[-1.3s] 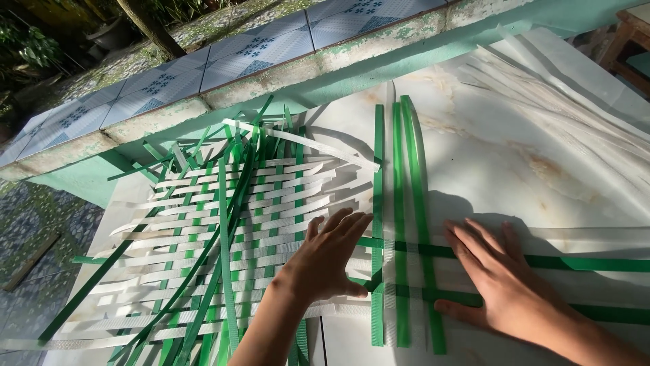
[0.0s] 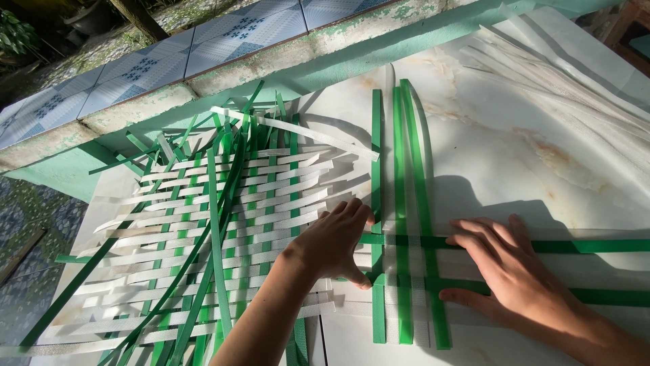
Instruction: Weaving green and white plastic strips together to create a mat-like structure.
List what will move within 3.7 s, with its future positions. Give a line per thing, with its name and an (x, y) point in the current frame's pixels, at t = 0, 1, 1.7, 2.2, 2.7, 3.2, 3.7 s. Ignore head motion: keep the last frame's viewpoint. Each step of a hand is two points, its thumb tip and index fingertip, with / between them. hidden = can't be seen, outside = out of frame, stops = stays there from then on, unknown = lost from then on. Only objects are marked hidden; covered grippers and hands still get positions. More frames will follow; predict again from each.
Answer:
bright green plastic strip: (426, 215) (427, 208) (434, 206) (441, 208) (438, 207) stops
long dark green plastic strip: (503, 245) (495, 241) (502, 250) (507, 255) (499, 252) (500, 254) (509, 259)
long dark green plastic strip: (503, 291) (496, 282) (502, 280) (506, 282) (499, 277) (499, 277) (508, 283)
left hand: (366, 291)/(371, 228) (365, 283)/(370, 235) (368, 276)/(371, 234) (372, 275)/(372, 220) (375, 290)/(377, 223) (378, 293)/(382, 226) (370, 292)/(381, 228)
right hand: (443, 296)/(452, 243) (445, 285)/(449, 245) (447, 281)/(448, 253) (446, 292)/(448, 230) (444, 307)/(444, 216) (441, 306)/(440, 214) (439, 307)/(448, 216)

